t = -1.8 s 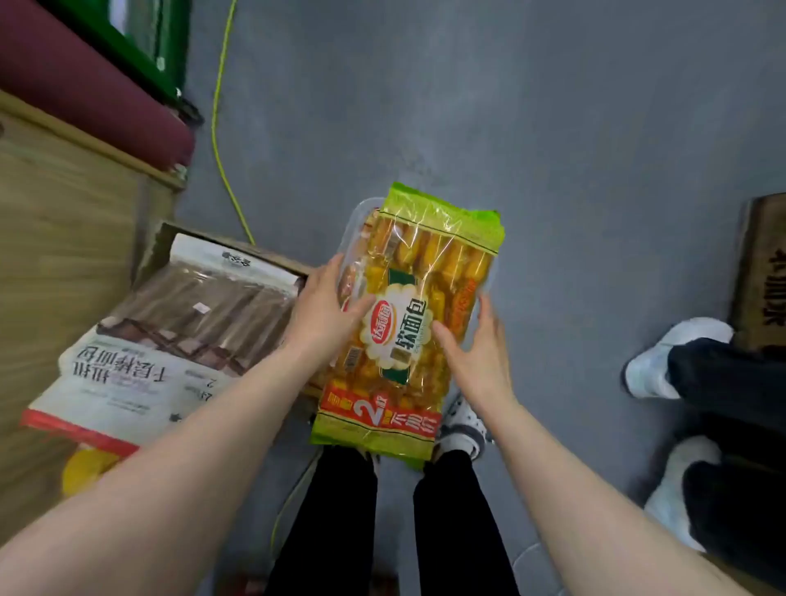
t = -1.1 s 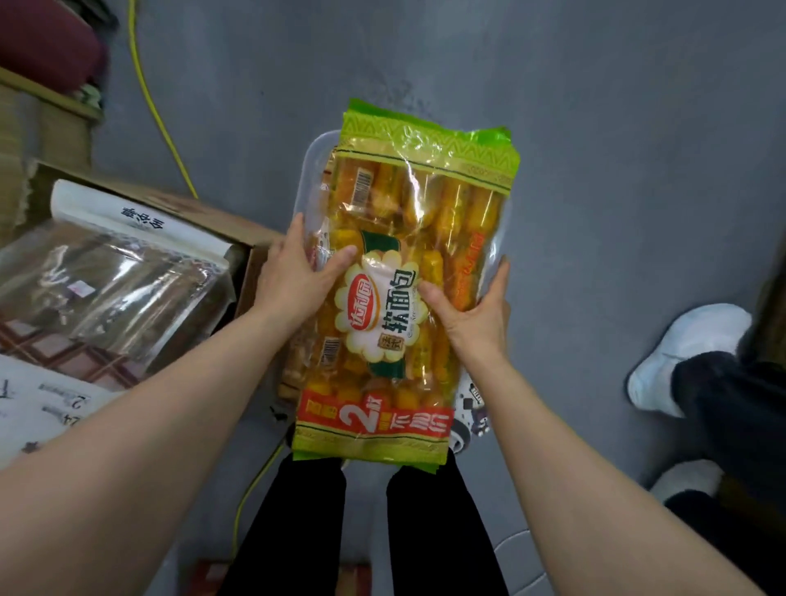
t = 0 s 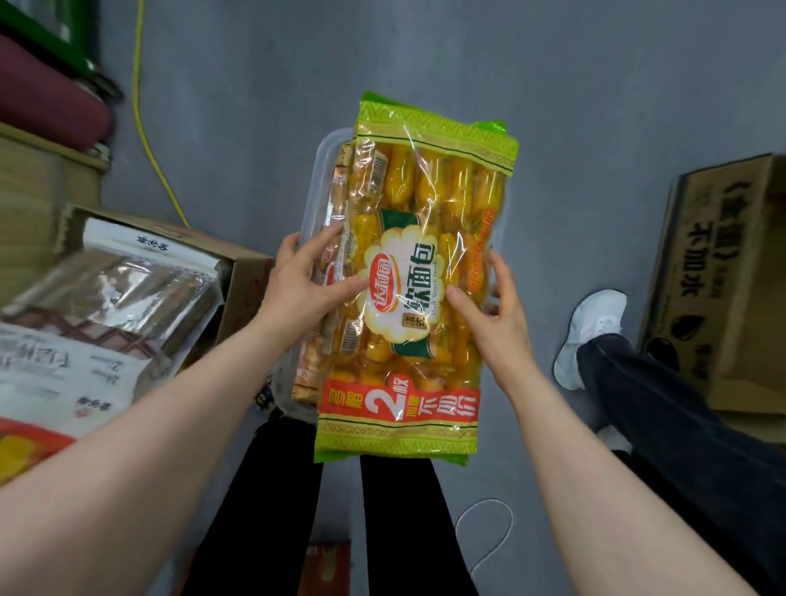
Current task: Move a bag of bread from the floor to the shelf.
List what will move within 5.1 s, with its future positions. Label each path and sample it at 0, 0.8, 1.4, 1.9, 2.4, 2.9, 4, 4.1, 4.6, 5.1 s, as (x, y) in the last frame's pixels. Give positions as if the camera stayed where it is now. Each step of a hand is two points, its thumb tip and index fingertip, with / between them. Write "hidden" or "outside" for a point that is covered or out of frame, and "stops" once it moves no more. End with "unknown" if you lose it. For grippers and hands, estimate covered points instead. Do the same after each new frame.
clear plastic tub topped with a green and yellow bread bag: (403, 283) hidden hidden hidden hidden hidden hidden hidden outside outside

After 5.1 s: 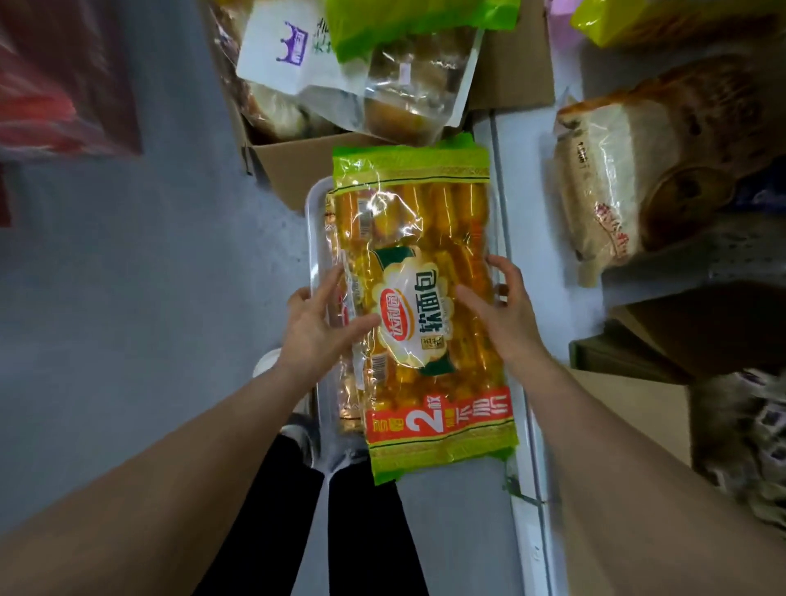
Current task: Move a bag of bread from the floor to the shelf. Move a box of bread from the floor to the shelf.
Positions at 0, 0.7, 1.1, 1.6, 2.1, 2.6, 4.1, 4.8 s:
clear plastic tub topped with a green and yellow bread bag: (415, 310) (406, 289) (412, 303) (412, 303) (412, 303) (412, 303) hidden hidden
left hand: (378, 314)/(335, 259) (373, 293)/(338, 246) (366, 293)/(338, 228) unknown
right hand: (450, 282)/(480, 254) (442, 270)/(479, 235) (446, 325)/(459, 241) unknown

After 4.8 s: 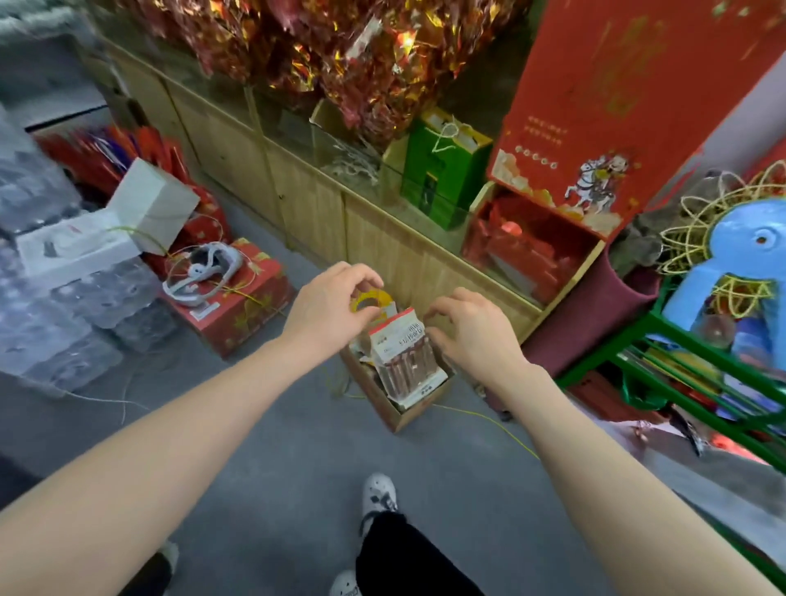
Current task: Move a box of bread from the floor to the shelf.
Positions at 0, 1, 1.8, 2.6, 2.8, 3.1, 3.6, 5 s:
open cardboard box of bread packages: (395, 369) (395, 369) (395, 369) (395, 369) (395, 369) (395, 369) (392, 371) (376, 393)
white chocolate stick bread bag with red top edge: (403, 354) (403, 354) (403, 354) (403, 354) (403, 354) (403, 354) (406, 361) (403, 396)
left hand: (377, 312)/(378, 290) (391, 183)/(403, 174) (400, 240)/(415, 240) (366, 310)/(377, 314) (356, 321)/(367, 324) (360, 333)/(384, 331) (354, 342)/(380, 339) (372, 341)/(384, 342)
right hand: (429, 334)/(428, 321) (407, 208)/(412, 203) (383, 272)/(390, 278) (347, 325)/(350, 333) (346, 335)/(349, 343) (352, 344)/(350, 356) (345, 364)/(344, 370) (346, 403)/(357, 413)

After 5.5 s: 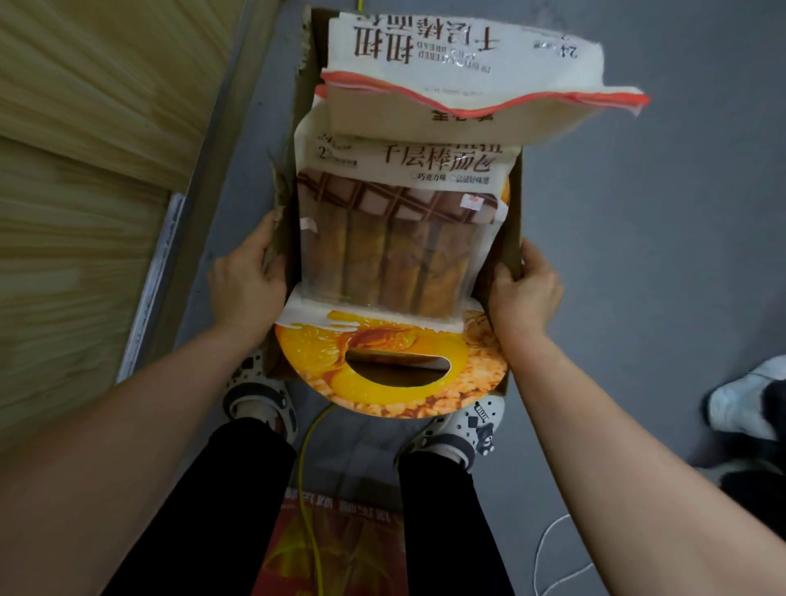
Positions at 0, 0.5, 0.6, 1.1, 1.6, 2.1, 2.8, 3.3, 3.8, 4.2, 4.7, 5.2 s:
open cardboard box of bread packages: (403, 209) (579, 253) (695, 261) hidden hidden hidden hidden hidden hidden hidden hidden outside
white chocolate stick bread bag with red top edge: (467, 76) outside outside hidden hidden hidden hidden hidden hidden hidden hidden outside
left hand: (277, 254)/(276, 207) (325, 276)/(344, 192) (350, 275)/(376, 166) unknown
right hand: (508, 269)/(507, 237) (717, 370)/(719, 315) outside unknown

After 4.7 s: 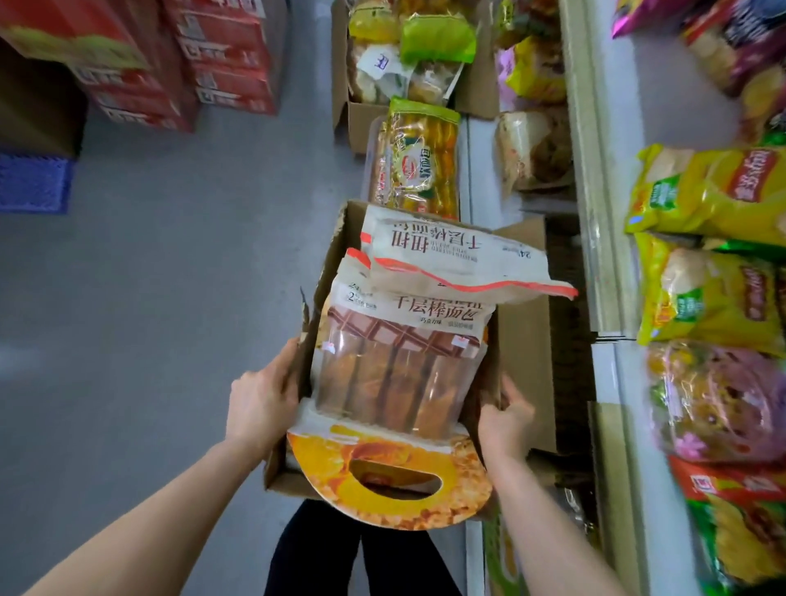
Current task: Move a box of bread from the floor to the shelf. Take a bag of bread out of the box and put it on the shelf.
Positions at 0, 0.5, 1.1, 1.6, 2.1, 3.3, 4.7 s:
white chocolate stick bread bag with red top edge: (457, 256) (432, 285) (437, 308) (426, 332) (435, 311) (425, 255) (405, 317)
left hand: (289, 369)/(307, 331) (326, 376)/(330, 346) (350, 377)/(347, 354) (355, 361)/(339, 329) (397, 319)/(397, 290) (401, 280)/(398, 266) (392, 345)/(361, 308)
right hand: (491, 408)/(500, 374) (463, 383)/(467, 359) (455, 372)/(457, 358) (452, 371)/(457, 365) (466, 322)/(471, 303) (448, 270)/(454, 270) (413, 324)/(423, 308)

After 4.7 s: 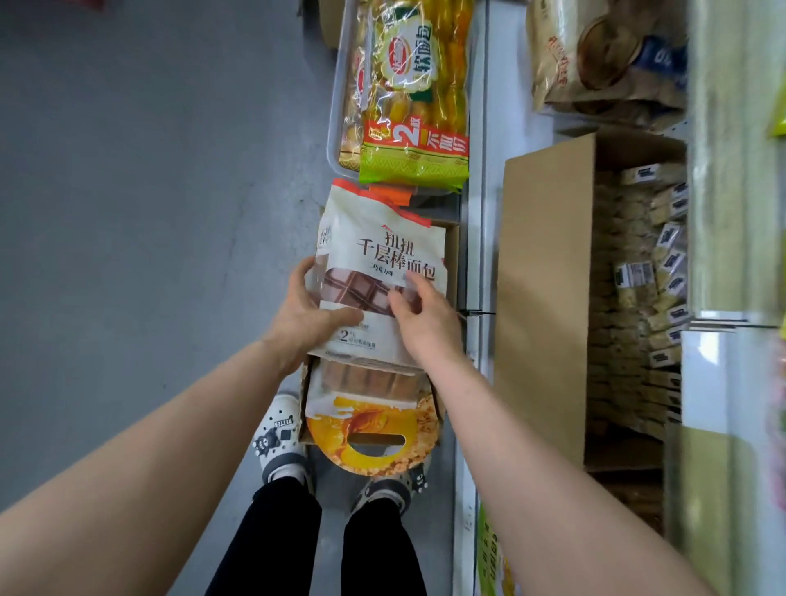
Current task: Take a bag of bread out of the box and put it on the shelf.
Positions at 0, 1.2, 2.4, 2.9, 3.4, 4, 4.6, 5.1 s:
white chocolate stick bread bag with red top edge: (381, 276) (406, 282) hidden hidden hidden hidden hidden hidden
left hand: (358, 319)/(316, 262) (384, 310)/(372, 302) unknown
right hand: (391, 289)/(409, 264) (435, 354)/(451, 308) unknown

